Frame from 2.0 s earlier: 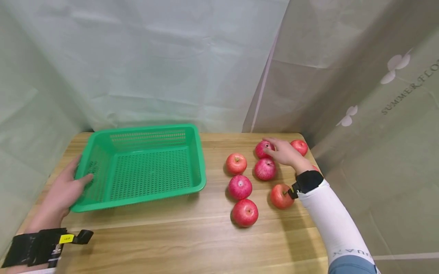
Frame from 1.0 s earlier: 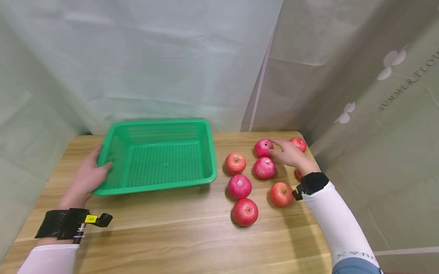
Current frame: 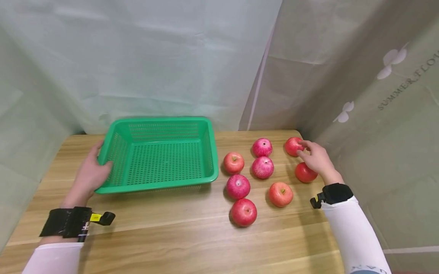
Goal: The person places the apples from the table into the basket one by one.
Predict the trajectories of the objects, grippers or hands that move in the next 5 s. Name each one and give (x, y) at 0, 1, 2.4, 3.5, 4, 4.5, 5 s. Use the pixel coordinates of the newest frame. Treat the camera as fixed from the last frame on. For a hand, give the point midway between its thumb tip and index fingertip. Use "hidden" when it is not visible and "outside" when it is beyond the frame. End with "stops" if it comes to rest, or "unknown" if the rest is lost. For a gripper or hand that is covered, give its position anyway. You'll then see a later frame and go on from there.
red apple: (306, 172) (306, 172) (304, 170) (305, 170) (306, 167) (305, 162) (302, 158)
right hand: (292, 147) (293, 167) (292, 169) (293, 169) (295, 166) (295, 160) (293, 157)

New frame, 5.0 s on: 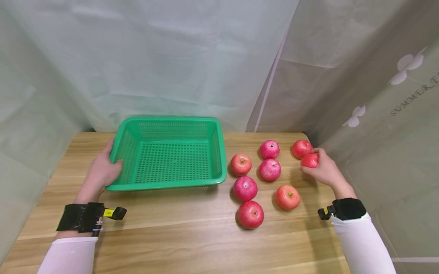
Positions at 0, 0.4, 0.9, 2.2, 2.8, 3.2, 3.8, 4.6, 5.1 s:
red apple: (310, 161) (305, 158) (300, 154) (277, 148) (269, 145) (260, 144) (242, 140) (224, 135) (219, 133)
right hand: (300, 160) (295, 157) (289, 153) (266, 147) (258, 145) (249, 143) (231, 140) (211, 135) (206, 133)

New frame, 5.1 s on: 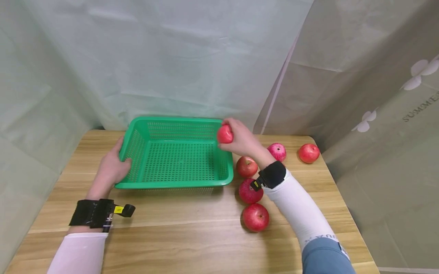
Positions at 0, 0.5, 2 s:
red apple: (226, 135) (216, 135) (208, 142)
right hand: (213, 135) (203, 135) (195, 145)

